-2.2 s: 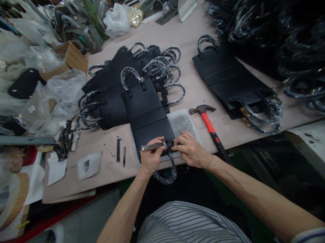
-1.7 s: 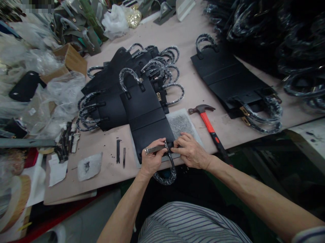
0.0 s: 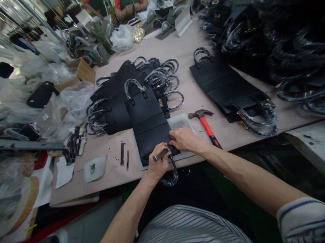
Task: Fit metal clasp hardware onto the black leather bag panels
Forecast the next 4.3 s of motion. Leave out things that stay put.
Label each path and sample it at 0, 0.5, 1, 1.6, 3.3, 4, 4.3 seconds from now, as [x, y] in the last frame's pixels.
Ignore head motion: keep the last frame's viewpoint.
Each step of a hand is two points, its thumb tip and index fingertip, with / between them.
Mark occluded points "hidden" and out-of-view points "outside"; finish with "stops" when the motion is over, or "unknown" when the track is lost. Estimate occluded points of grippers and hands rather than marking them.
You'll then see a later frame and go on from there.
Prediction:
claw hammer with red and black handle: [209, 130] [209, 130] [209, 130] [213, 136] hidden hidden [193, 128]
silver two-pronged punch: [161, 155] [161, 153] [167, 146] [170, 143] hidden hidden [150, 146]
right hand: [171, 141]/[173, 139] [173, 140]/[173, 137] [176, 135]/[176, 134] [206, 135]/[207, 134] unknown

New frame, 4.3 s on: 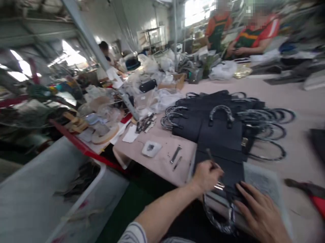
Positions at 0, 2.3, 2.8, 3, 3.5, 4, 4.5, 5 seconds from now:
silver two-pronged punch: [214, 169] [166, 149] stops

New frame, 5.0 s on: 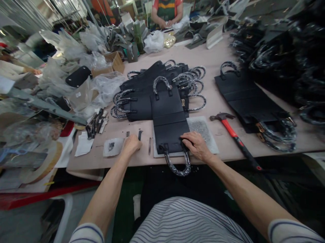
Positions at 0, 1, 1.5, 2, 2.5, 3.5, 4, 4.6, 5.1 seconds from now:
dark flat steel punch: [140, 136] [160, 135] [165, 143] [166, 143] [164, 143] [166, 142] [169, 144] stops
left hand: [139, 146]/[139, 144] [170, 141]/[164, 136] [172, 145]/[170, 142] [172, 145]/[171, 142] [171, 145]/[169, 142] [171, 144]/[171, 142] [173, 145]/[173, 143] stops
right hand: [184, 140]/[180, 139] [185, 139]/[182, 138] [185, 139]/[182, 138] [185, 139]/[182, 138] [185, 139]/[182, 138] [185, 139]/[182, 138] [189, 140]/[185, 139] [231, 143]/[231, 137] [224, 137]/[226, 140]

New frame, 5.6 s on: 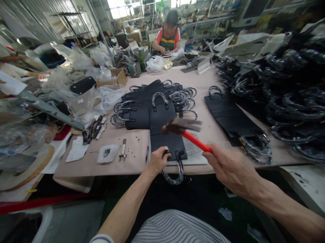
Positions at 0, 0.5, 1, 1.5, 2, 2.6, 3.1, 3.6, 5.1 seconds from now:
dark flat steel punch: [166, 151] [166, 152] [165, 152] [161, 151] [158, 148] [162, 150] [163, 150] [158, 148] [160, 149]
right hand: [204, 157]/[207, 162] [206, 149]/[211, 156] [200, 149]/[200, 145] [178, 154]/[176, 148] [178, 155]/[176, 147] [179, 156]/[176, 152] [179, 156]/[176, 152] [178, 159]/[174, 156] [177, 160]/[171, 157]

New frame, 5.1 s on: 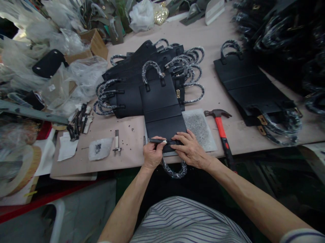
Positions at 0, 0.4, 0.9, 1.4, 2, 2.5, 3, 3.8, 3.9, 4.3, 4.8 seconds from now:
claw hammer with red and black handle: [222, 134] [222, 134] [222, 134] [222, 134] [222, 134] [222, 137] [222, 139] [230, 143] [254, 143] [213, 154] [229, 128]
dark flat steel punch: [157, 140] [159, 141] [162, 141] [163, 141] [171, 140] [168, 141] stops
left hand: [164, 141]/[164, 140] [165, 142]/[165, 140] [165, 142]/[166, 140] [166, 142]/[167, 140] [170, 142]/[172, 140] [169, 141]/[171, 139] [170, 141]/[171, 139] stops
right hand: [178, 150]/[170, 148] [178, 150]/[171, 148] [180, 148]/[176, 147] [181, 148]/[177, 146] [199, 138]/[196, 133] [219, 141]/[221, 138] [218, 142]/[224, 141] [224, 154]/[230, 160] [233, 156]/[236, 163] [219, 160]/[226, 165] [228, 130]/[227, 136]

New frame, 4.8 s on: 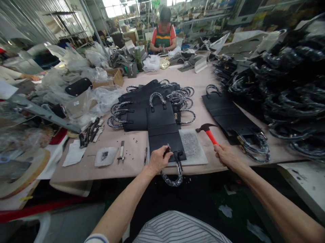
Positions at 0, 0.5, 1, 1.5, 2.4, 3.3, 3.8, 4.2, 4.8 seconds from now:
claw hammer with red and black handle: [216, 144] [212, 147] [212, 147] [212, 147] [212, 147] [212, 147] [212, 147] [211, 145] [211, 140]
dark flat steel punch: [168, 148] [165, 145] [154, 139] [137, 147] stops
thin round metal punch: [146, 155] [146, 155] [146, 155] [146, 155] [146, 152] [161, 148] [162, 149] [166, 151] [167, 151]
left hand: [171, 153]/[171, 151] [168, 149]/[169, 148] [159, 141]/[157, 141] [140, 148]/[140, 149] [144, 156]/[145, 156] [164, 147]/[163, 148] [164, 149]/[165, 149] [167, 152]/[169, 153] [167, 153]/[170, 154]
right hand: [214, 145]/[215, 151] [172, 158]/[171, 146] [172, 159]/[171, 146] [172, 159]/[171, 146] [172, 158]/[171, 146] [172, 158]/[171, 146] [172, 158]/[171, 147] [202, 149]/[204, 143] [205, 145]/[207, 152]

